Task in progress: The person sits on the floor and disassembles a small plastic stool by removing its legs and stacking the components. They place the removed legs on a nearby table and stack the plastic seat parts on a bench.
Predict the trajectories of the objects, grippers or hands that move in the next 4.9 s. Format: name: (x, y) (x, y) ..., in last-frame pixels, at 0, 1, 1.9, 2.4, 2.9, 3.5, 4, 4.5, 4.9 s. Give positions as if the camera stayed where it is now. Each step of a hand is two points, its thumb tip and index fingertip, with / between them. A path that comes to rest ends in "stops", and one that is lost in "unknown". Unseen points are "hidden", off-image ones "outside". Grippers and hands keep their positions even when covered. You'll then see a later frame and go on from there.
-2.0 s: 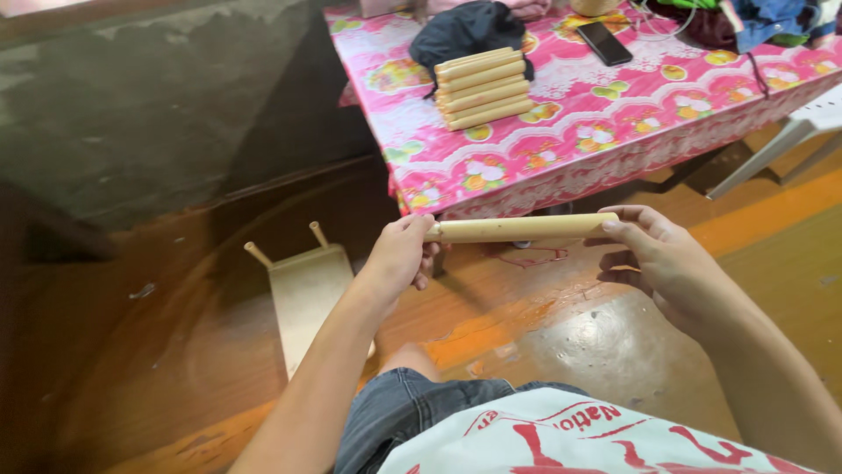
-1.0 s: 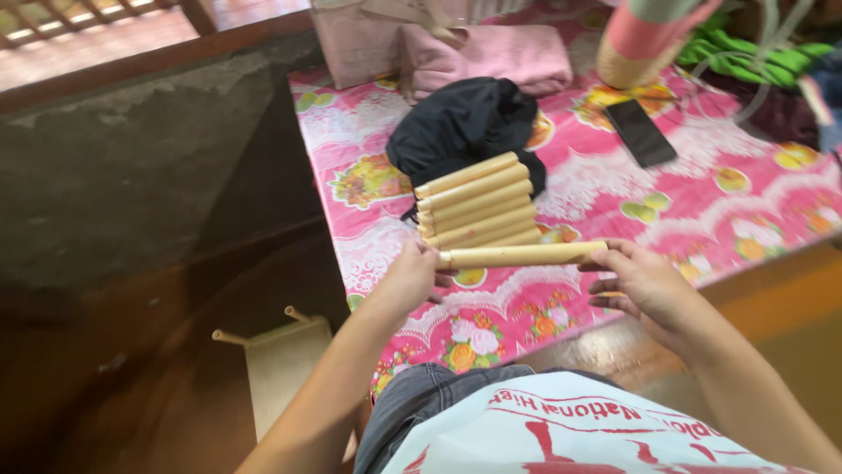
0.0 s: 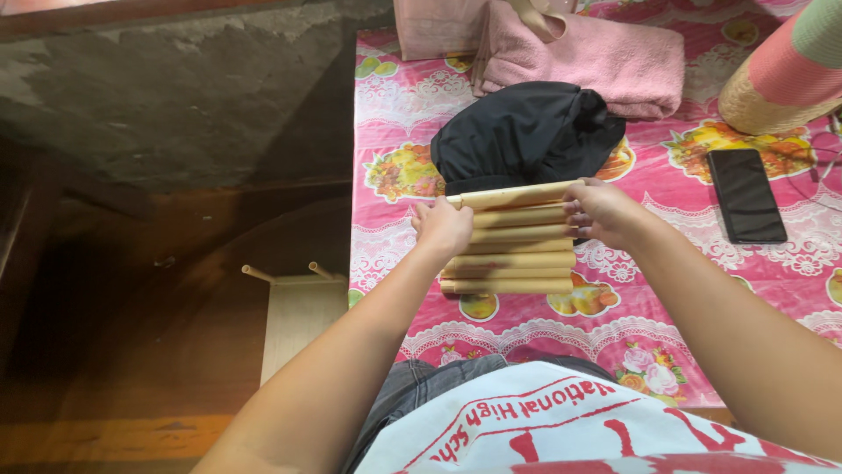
cream plastic tube leg: (516, 196) (489, 220) (489, 220) (489, 220) (489, 220) hidden hidden hidden hidden
left hand: (468, 211)/(445, 204) (428, 223)/(446, 213) (262, 426)/(301, 402) outside outside outside outside outside outside
right hand: (566, 198)/(568, 196) (596, 239)/(577, 225) outside/(473, 419) outside outside outside outside outside outside

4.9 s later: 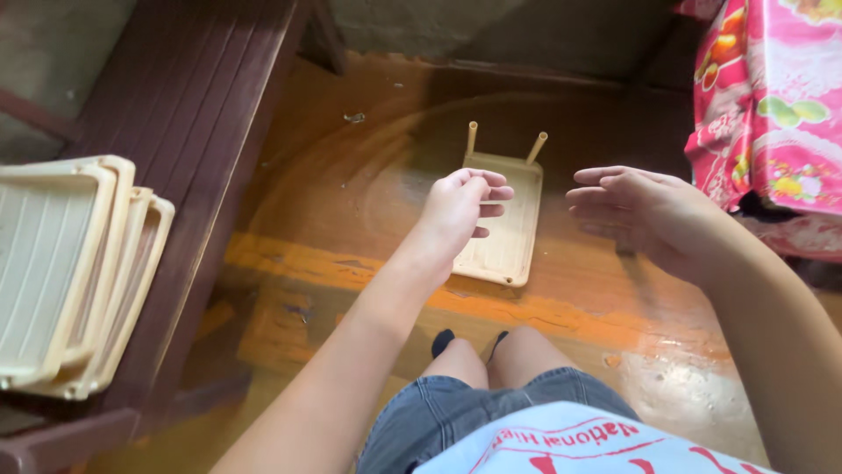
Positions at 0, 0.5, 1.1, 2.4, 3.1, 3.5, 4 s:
cream plastic tube leg: (537, 147) (537, 147) (537, 147) (537, 147) (537, 147) (537, 147) (518, 188)
cream plastic ribbed tray: (500, 221) (500, 221) (500, 221) (500, 221) (467, 190) (445, 199) (449, 201)
left hand: (478, 185)/(499, 184) (488, 168)/(501, 171) (482, 192)/(487, 194) (474, 215)/(478, 217) (457, 257)/(455, 258) (459, 242)/(458, 240) (502, 209)/(491, 201)
right hand: (609, 184)/(580, 178) (551, 166)/(538, 163) (516, 180)/(509, 181) (484, 246)/(481, 249) (506, 205)/(500, 209) (526, 182)/(540, 173) (523, 185)/(529, 178)

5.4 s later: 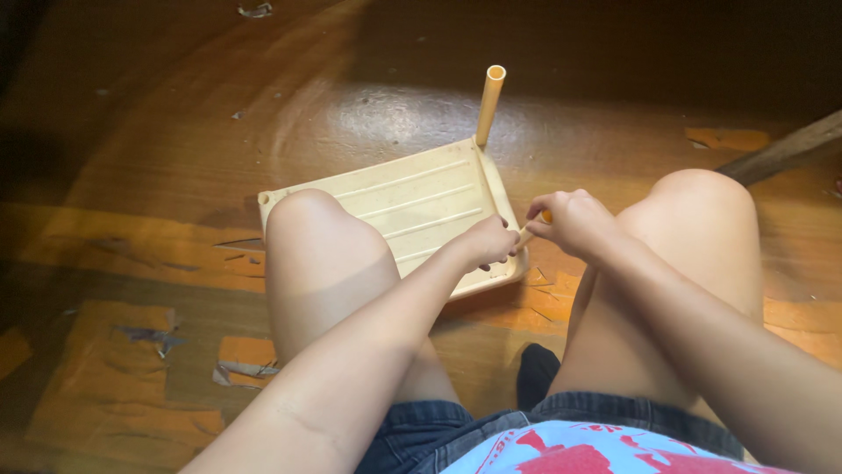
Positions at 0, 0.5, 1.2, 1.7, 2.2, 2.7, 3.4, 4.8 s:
cream plastic tube leg: (530, 232) (530, 196) (519, 178) (531, 154) hidden hidden hidden hidden
cream plastic ribbed tray: (399, 221) (368, 293) stops
left hand: (514, 238)/(506, 228) (474, 225)/(475, 236) (396, 153)/(405, 183) (386, 112)/(404, 145) unknown
right hand: (529, 226)/(531, 218) (572, 147)/(576, 167) (622, 147)/(631, 173) (655, 118)/(651, 159) unknown

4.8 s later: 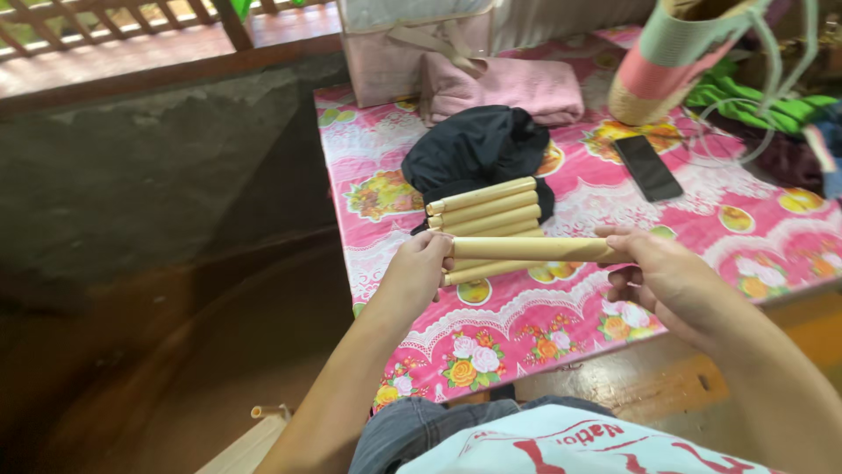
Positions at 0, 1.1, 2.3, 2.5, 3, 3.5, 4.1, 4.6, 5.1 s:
cream plastic tube leg: (533, 249) (475, 191) (479, 196) (483, 197) (461, 177) stops
left hand: (446, 238)/(455, 256) (430, 216)/(414, 203) (472, 223)/(465, 182) (472, 208)/(463, 180) (441, 190)/(454, 183) (363, 229)/(390, 222) (407, 368)/(435, 347) outside outside
right hand: (620, 241)/(596, 240) (530, 183)/(527, 179) (516, 219)/(514, 181) (522, 215)/(523, 188) (535, 187)/(513, 176) (489, 246)/(470, 229) (554, 382)/(514, 357) outside outside

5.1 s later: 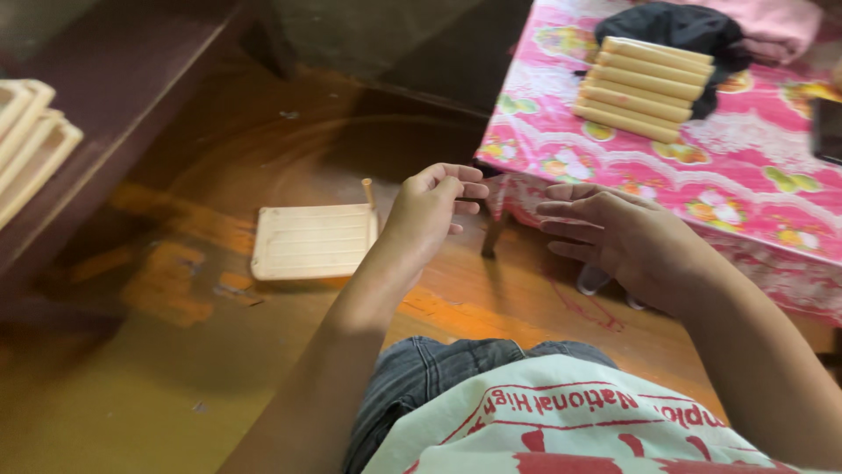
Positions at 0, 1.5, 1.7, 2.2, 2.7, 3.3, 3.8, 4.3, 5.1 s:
cream plastic tube leg: (370, 195) (370, 195) (370, 195) (370, 195) (370, 195) (370, 195) (388, 147) stops
left hand: (454, 180)/(478, 178) (258, 131)/(280, 132) (270, 94)/(291, 95) (293, 82)/(311, 86) (350, 142)/(361, 147) (381, 136)/(386, 140) (383, 147)/(389, 152) (387, 156)/(393, 161) (381, 160)/(386, 165)
right hand: (579, 203)/(550, 197) (326, 110)/(317, 116) (336, 81)/(327, 90) (343, 67)/(337, 75) (376, 133)/(373, 138) (398, 143)/(405, 136) (389, 147)/(396, 142) stops

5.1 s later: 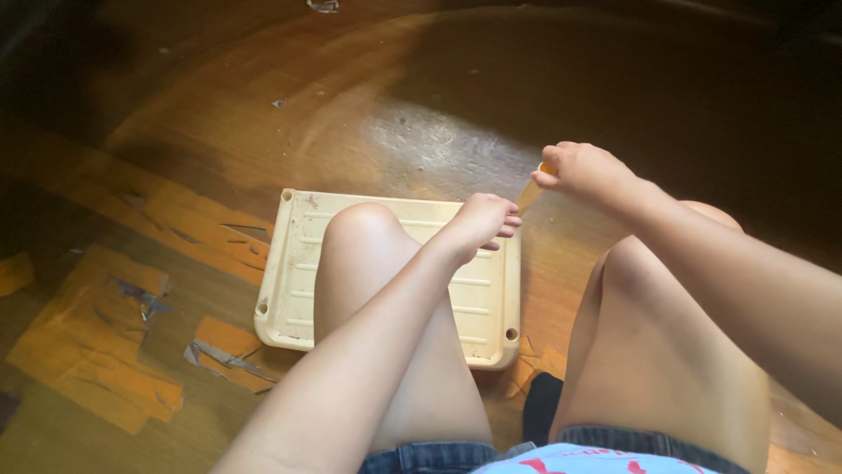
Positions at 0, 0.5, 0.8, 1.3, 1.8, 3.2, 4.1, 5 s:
cream plastic tube leg: (530, 192) (532, 178) (556, 182) (613, 149) hidden hidden hidden hidden
left hand: (508, 207)/(515, 211) (483, 192)/(480, 202) (458, 169)/(480, 181) (460, 148)/(476, 165) (485, 193)/(507, 222) unknown
right hand: (536, 175)/(554, 171) (565, 145)/(571, 167) (642, 153)/(641, 190) (686, 139)/(682, 183) outside unknown

